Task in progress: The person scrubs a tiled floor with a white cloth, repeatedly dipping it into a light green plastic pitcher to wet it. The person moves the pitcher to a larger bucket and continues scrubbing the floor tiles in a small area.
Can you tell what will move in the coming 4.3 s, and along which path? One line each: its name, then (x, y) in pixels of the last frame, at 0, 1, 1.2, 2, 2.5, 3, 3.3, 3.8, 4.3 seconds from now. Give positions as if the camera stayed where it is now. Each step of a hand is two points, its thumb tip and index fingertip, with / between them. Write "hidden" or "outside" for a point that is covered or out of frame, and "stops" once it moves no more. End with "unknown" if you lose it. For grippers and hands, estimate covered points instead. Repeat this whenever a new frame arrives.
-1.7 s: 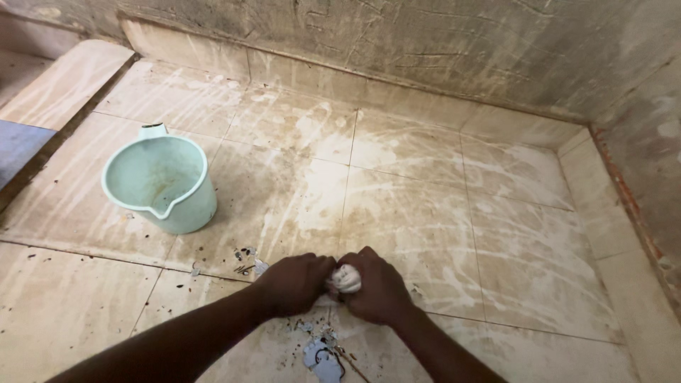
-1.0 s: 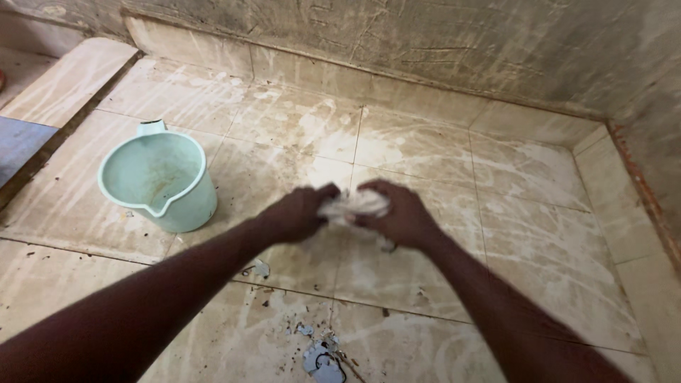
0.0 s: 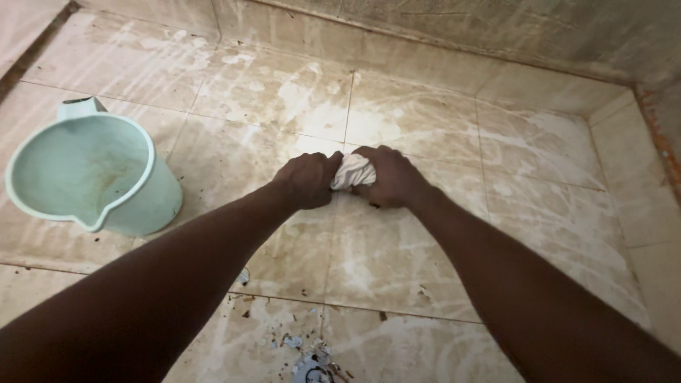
white cloth: (353, 172) (327, 275) (324, 292) (334, 174) (377, 168) (377, 212) (364, 262) (347, 307) (295, 242)
left hand: (328, 188)/(334, 159) (291, 291)/(307, 258) (291, 310)/(307, 268) (307, 199)/(301, 165) (350, 177)/(355, 160) (345, 221)/(358, 204) (329, 269)/(343, 256) (307, 315)/(327, 290) (244, 261)/(260, 232)
right hand: (351, 191)/(351, 161) (329, 306)/(327, 263) (327, 327)/(324, 284) (341, 206)/(344, 140) (391, 191)/(377, 147) (382, 233)/(379, 205) (365, 293)/(365, 255) (349, 343)/(349, 289) (304, 277)/(292, 227)

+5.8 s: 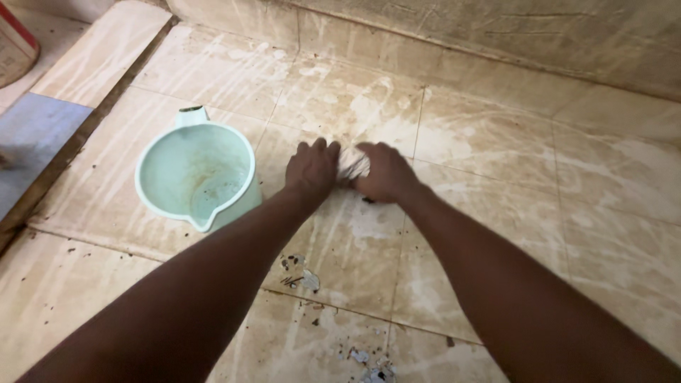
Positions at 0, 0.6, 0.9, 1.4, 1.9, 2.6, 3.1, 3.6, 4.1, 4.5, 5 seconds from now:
white cloth: (353, 164) (327, 248) (306, 288) (302, 346) (345, 236) (352, 279) (351, 276) (353, 252) (366, 163) (359, 149) (362, 172)
left hand: (332, 163)/(331, 157) (298, 252)/(306, 236) (268, 301)/(286, 274) (251, 364)/(273, 324) (319, 245)/(325, 241) (361, 234)/(373, 265) (344, 237)/(346, 260) (350, 219)/(329, 225) (338, 183)/(337, 144) (338, 168)/(335, 134) (338, 183)/(336, 176)
right hand: (335, 184)/(357, 142) (322, 274)/(328, 233) (304, 320)/(308, 281) outside/(303, 325) (347, 248)/(345, 224) (359, 246)/(350, 256) (364, 247)/(352, 257) (356, 225)/(353, 228) (362, 193)/(372, 144) (360, 172)/(357, 126) (357, 191)/(363, 161)

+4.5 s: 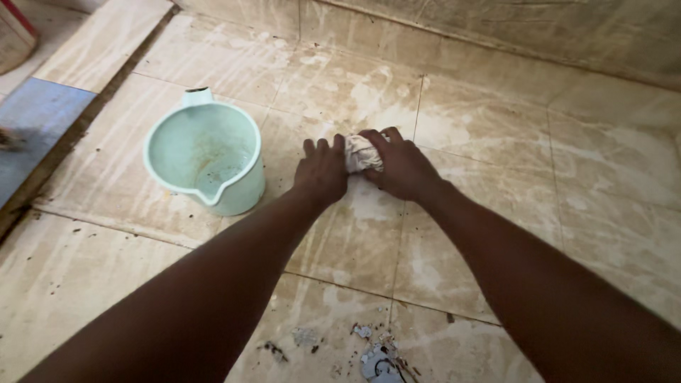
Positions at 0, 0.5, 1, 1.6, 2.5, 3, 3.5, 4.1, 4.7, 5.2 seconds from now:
white cloth: (362, 154) (364, 177) (361, 257) (361, 328) (429, 163) (434, 176) (424, 220) (404, 349) (456, 242) (454, 184)
left hand: (341, 173)/(338, 141) (341, 188)/(338, 181) (329, 274)/(329, 267) (328, 348)/(332, 320) (400, 174)/(404, 148) (425, 204)/(419, 171) (416, 241)/(407, 217) (383, 382)/(380, 345) (422, 259)/(422, 228) (439, 191)/(440, 164)
right hand: (363, 176)/(361, 133) (360, 195)/(364, 167) (361, 283)/(363, 250) (370, 364)/(362, 317) (438, 187)/(447, 146) (435, 199)/(442, 159) (421, 237)/(423, 206) outside/(406, 331) (464, 268)/(470, 221) (467, 194)/(462, 152)

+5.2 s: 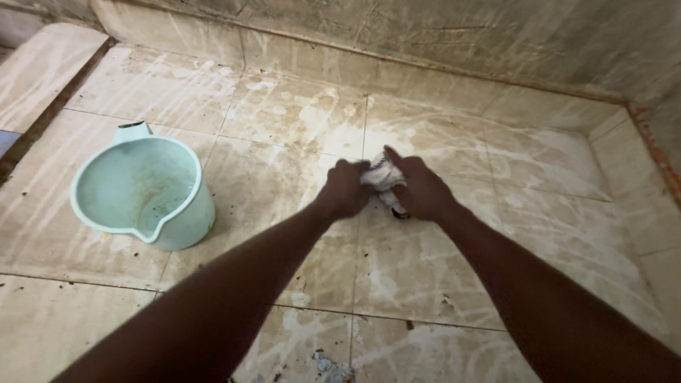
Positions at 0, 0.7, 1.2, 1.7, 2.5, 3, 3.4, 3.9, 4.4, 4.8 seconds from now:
white cloth: (383, 179) (379, 208) (364, 246) (346, 316) (337, 310) (347, 250) (344, 238) (364, 193) (375, 190) (344, 182)
left hand: (370, 187)/(369, 162) (359, 220)/(359, 205) (336, 259)/(343, 238) (312, 338)/(325, 311) (325, 250)/(315, 240) (332, 216)/(359, 237) (318, 216)/(344, 228) (330, 169)/(360, 195) (318, 183)/(308, 189) (345, 199)/(334, 139)
right hand: (394, 187)/(387, 149) (379, 208)/(373, 194) (360, 248)/(360, 232) (349, 332)/(341, 305) (332, 273)/(322, 264) (347, 232)/(350, 227) (337, 233)/(332, 234) (357, 182)/(348, 185) (347, 194)/(381, 178) (338, 210)/(348, 167)

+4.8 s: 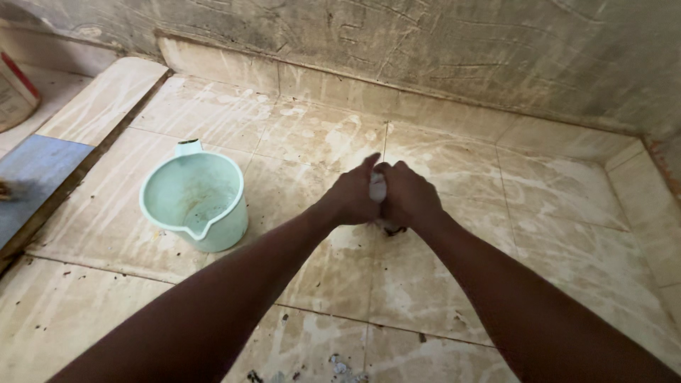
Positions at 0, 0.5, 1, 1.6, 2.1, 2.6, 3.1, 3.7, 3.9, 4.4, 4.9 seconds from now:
white cloth: (379, 191) (375, 217) (368, 244) (352, 298) (323, 348) (314, 221) (309, 221) (307, 254) (308, 274) (272, 310) (272, 307)
left hand: (380, 206)/(371, 154) (346, 235)/(352, 203) (344, 265)/(345, 241) (323, 319)/(328, 292) (285, 379)/(300, 344) (289, 260)/(295, 197) (293, 234)/(290, 209) (286, 272)/(285, 248) (279, 302)/(282, 267) (172, 194)/(121, 169) (155, 214)/(151, 225)
right hand: (373, 216)/(382, 179) (372, 239)/(373, 195) (364, 265)/(364, 231) (347, 326)/(350, 281) (335, 382)/(321, 328) (313, 255)/(313, 195) (306, 244)/(302, 201) (308, 275)/(297, 241) (304, 304)/(294, 264) (297, 341)/(295, 279) (290, 327)/(283, 280)

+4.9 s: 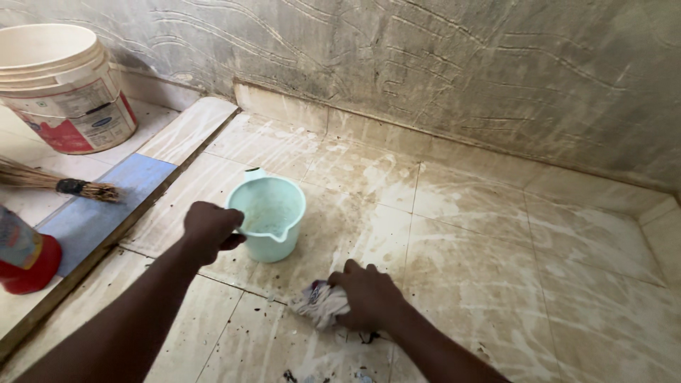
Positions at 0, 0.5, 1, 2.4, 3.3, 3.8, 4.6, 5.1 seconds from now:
white cloth: (322, 304) (369, 226) (399, 167) (385, 163) (342, 45) outside outside outside
light green plastic pitcher: (267, 215) (316, 151) (406, 58) (300, 161) (254, 60) outside outside outside
left hand: (240, 217)/(235, 226) (289, 143)/(278, 133) (417, 74)/(412, 61) (276, 147)/(268, 148) (220, 54)/(211, 67) outside outside outside
right hand: (337, 323)/(332, 283) (371, 231)/(382, 201) (389, 152)/(399, 158) (379, 156)/(383, 152) (337, 29)/(342, 38) outside outside outside

